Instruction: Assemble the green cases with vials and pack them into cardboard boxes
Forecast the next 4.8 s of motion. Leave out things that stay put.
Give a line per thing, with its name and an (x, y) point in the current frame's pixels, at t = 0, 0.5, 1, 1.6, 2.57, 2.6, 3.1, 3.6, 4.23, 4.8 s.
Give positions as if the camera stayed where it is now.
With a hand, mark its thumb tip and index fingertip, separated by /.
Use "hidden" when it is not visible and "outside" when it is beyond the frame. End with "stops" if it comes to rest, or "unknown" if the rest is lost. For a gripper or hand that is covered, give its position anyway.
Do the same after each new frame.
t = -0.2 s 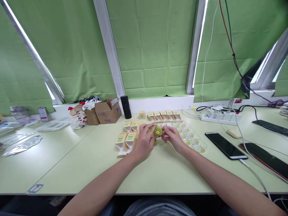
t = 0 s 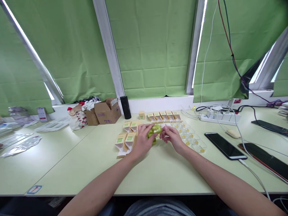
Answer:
white cylindrical vial: (162, 129) (159, 129) (155, 128) (154, 127) (151, 125) (151, 125) (151, 125) (152, 126) (153, 127) (156, 130)
green case lid: (157, 129) (156, 127) (152, 125) (151, 125) (148, 123) (148, 123) (147, 122) (148, 123) (150, 125) (154, 127)
clear plastic case with yellow dot: (199, 148) (199, 148) (195, 148) (191, 149) (166, 137) (166, 137) (163, 130) (163, 130) (162, 132) (160, 133)
left hand: (157, 133)/(156, 125) (156, 128)/(155, 135) (152, 125)/(151, 134) (151, 125)/(151, 133) (147, 123)/(148, 132) (146, 123)/(148, 131) (146, 123)/(147, 131) (147, 124)/(148, 132) (151, 126)/(151, 128) (155, 128)/(153, 131)
right hand: (164, 126)/(162, 133) (162, 128)/(163, 134) (173, 140)/(173, 141) (200, 151)/(197, 154) (164, 143)/(162, 135) (163, 142)/(161, 133) (165, 128)/(164, 123) (165, 126)/(165, 123) (160, 135)/(162, 126) (159, 135)/(161, 127)

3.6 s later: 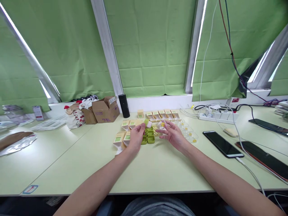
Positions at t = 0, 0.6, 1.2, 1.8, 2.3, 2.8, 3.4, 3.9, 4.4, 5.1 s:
white cylindrical vial: (149, 124) (151, 126) (154, 129) (156, 132) hidden hidden hidden hidden hidden hidden
green case lid: (146, 122) (148, 124) (152, 126) (154, 128) (154, 128) (155, 127) (156, 128) (157, 125) (158, 126) (155, 128)
clear plastic case with yellow dot: (161, 128) (160, 130) (158, 132) (157, 133) (155, 134) (155, 133) (156, 131) stops
left hand: (145, 123)/(146, 130) (149, 124)/(149, 127) (153, 126)/(151, 129) (154, 128)/(153, 129) (153, 128)/(153, 128) (152, 128)/(152, 125) (156, 132)/(154, 126) (155, 133)/(153, 123) (155, 134)/(154, 125) (158, 133)/(153, 124)
right hand: (163, 124)/(163, 122) (158, 133)/(160, 124) (157, 133)/(159, 125) (158, 134)/(158, 125) (156, 136)/(156, 126) (156, 134)/(158, 125) (157, 132)/(158, 126) (163, 127)/(160, 122) (164, 127)/(162, 123) (158, 134)/(163, 121)

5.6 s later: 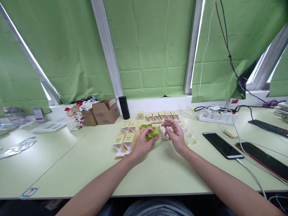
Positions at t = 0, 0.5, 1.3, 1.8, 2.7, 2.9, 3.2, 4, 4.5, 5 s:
green case lid: (157, 132) (161, 141) stops
clear plastic case with yellow dot: (157, 136) (161, 146) (162, 149) stops
small tan cardboard box: (149, 117) (149, 117) (149, 117) (149, 117) (150, 116) (150, 116) (148, 111) (168, 118) (167, 121) (158, 129)
left hand: (157, 136)/(155, 129) (162, 148)/(161, 140) (155, 136)/(156, 131) (154, 127)/(154, 125) (157, 126)/(155, 126) (156, 124)/(155, 125) (149, 117)/(150, 113) (146, 145)/(154, 139) (158, 130)/(155, 118) (151, 132)/(153, 123)
right hand: (166, 127)/(166, 121) (169, 124)/(168, 121) (169, 124)/(167, 124) (170, 122)/(168, 123) (170, 122)/(168, 123) (170, 123)/(167, 124) (169, 123)/(167, 124) (165, 123)/(162, 121) (163, 127)/(163, 123) (165, 132)/(163, 119)

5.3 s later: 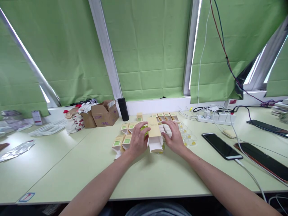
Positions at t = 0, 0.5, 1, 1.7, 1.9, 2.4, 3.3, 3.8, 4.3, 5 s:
small tan cardboard box: (155, 136) (151, 134) (146, 118) (152, 128) (153, 128) (154, 129) (153, 129) (154, 129) (156, 128) (153, 126)
left hand: (150, 135)/(150, 129) (152, 137)/(149, 126) (148, 129)/(144, 119) (149, 128)/(146, 125) (148, 129)/(146, 124) (152, 135)/(150, 126) (151, 133)/(151, 126) (152, 134)/(152, 127) (156, 141)/(154, 124) (153, 135)/(150, 124)
right hand: (163, 131)/(162, 123) (163, 131)/(161, 124) (163, 132)/(161, 124) (162, 133)/(155, 127) (162, 131)/(156, 127) (162, 132)/(156, 126) (158, 135)/(156, 127) (159, 133)/(157, 127) (161, 130)/(159, 125) (159, 133)/(156, 126)

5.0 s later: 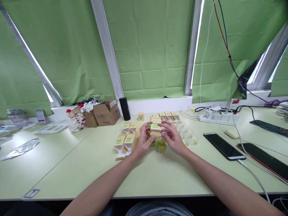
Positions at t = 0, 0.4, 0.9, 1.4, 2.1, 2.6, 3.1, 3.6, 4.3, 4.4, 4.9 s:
green case lid: (162, 145) (162, 145) (162, 145) (162, 145) (162, 145) (162, 145) (162, 145) (162, 145) (166, 143) stops
small tan cardboard box: (156, 125) (155, 127) (155, 126) (155, 127) (156, 126) (155, 124) (152, 124) (151, 127) (157, 146) (158, 147) (157, 149)
left hand: (155, 135)/(152, 124) (154, 134)/(151, 124) (154, 133)/(151, 125) (155, 133)/(153, 125) (155, 132)/(153, 125) (155, 133)/(153, 123) (153, 129)/(149, 122) (152, 130)/(147, 123) (154, 150)/(152, 140) (155, 153)/(153, 141) (153, 147)/(152, 138)
right hand: (161, 133)/(158, 126) (161, 135)/(157, 127) (159, 136)/(158, 127) (161, 134)/(158, 127) (161, 133)/(158, 128) (159, 134)/(156, 126) (161, 136)/(158, 122) (162, 134)/(159, 132) (168, 146)/(168, 142) stops

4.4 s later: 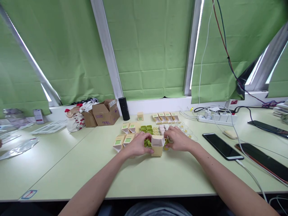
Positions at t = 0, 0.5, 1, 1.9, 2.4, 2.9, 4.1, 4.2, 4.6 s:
green case lid: (166, 143) (166, 142) (165, 142) (165, 142) (166, 128) (160, 128) (156, 140) (156, 141) (155, 144)
clear plastic case with yellow dot: (166, 148) (166, 148) (165, 148) (165, 147) (165, 135) (156, 132) (155, 145) (155, 146) hidden
left hand: (154, 153)/(152, 142) (152, 147)/(151, 138) (152, 139)/(155, 138) (149, 146)/(153, 133) stops
right hand: (167, 146)/(166, 142) (167, 146)/(166, 143) (167, 146)/(166, 142) (168, 147)/(166, 142) (168, 132)/(166, 126) (161, 132)/(159, 125) (159, 144)/(158, 139) (159, 145)/(157, 141) (158, 141)/(157, 144)

